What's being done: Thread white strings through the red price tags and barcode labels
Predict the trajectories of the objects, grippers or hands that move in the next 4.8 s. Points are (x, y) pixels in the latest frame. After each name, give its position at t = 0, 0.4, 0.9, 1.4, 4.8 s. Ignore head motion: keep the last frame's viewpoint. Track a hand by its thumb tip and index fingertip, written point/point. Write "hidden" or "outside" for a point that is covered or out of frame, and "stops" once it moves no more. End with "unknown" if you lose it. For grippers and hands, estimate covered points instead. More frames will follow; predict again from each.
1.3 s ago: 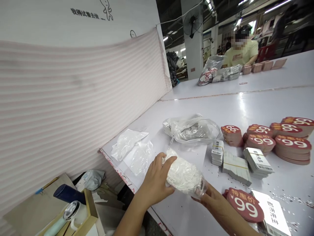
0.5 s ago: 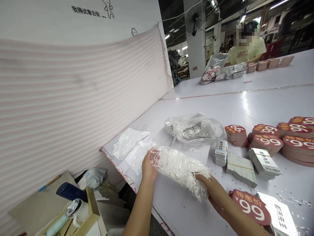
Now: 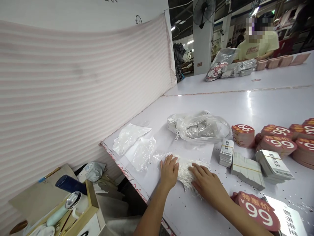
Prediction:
large bundle of white strings: (185, 172) (190, 179) (185, 176) (190, 178) (183, 175)
left hand: (175, 162)/(177, 157) (172, 162)/(170, 156) (176, 168)/(173, 156) (172, 170)/(172, 157) (180, 176)/(175, 165)
right hand: (197, 178)/(190, 169) (204, 182)/(200, 175) (192, 168)/(187, 162) (198, 168)/(199, 166) (190, 155)/(189, 150)

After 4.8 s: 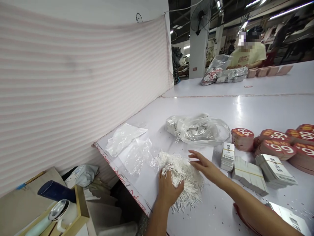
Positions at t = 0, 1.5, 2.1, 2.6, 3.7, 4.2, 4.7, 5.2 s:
large bundle of white strings: (183, 178) (177, 174) stops
left hand: (180, 180)/(174, 168) outside unknown
right hand: (190, 158)/(189, 153) outside outside outside unknown

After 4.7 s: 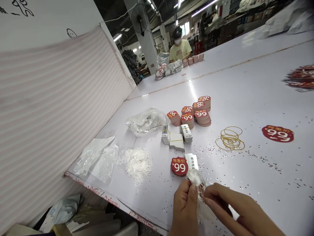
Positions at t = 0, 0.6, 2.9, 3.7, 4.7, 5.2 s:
small bunch of white strings: (198, 189) (202, 192) (202, 221) (195, 209) stops
loose stack of barcode labels: (192, 163) (192, 163) (192, 163) (194, 167) (197, 164) (198, 165)
left hand: (194, 181)/(202, 182) (204, 198)/(200, 190) (190, 223)/(193, 211) (181, 183)/(170, 156) (182, 181)/(173, 154) (185, 182)/(172, 154)

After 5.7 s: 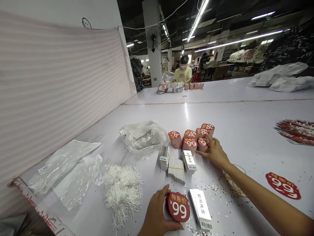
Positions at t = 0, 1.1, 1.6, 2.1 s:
thick stack of red price tags: hidden (206, 144) (210, 143) (192, 186)
left hand: (184, 233)/(168, 185) (179, 229)/(166, 183) (181, 229)/(166, 183) (183, 226)/(171, 188)

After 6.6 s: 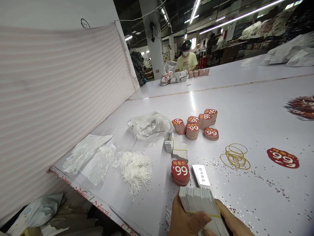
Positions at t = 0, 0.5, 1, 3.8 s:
rubber-banded stack of barcode labels: (202, 208) (200, 206) (220, 191) (206, 189)
left hand: (210, 216)/(198, 187) (212, 213)/(197, 182) (156, 175)/(156, 179) (192, 194)/(189, 173)

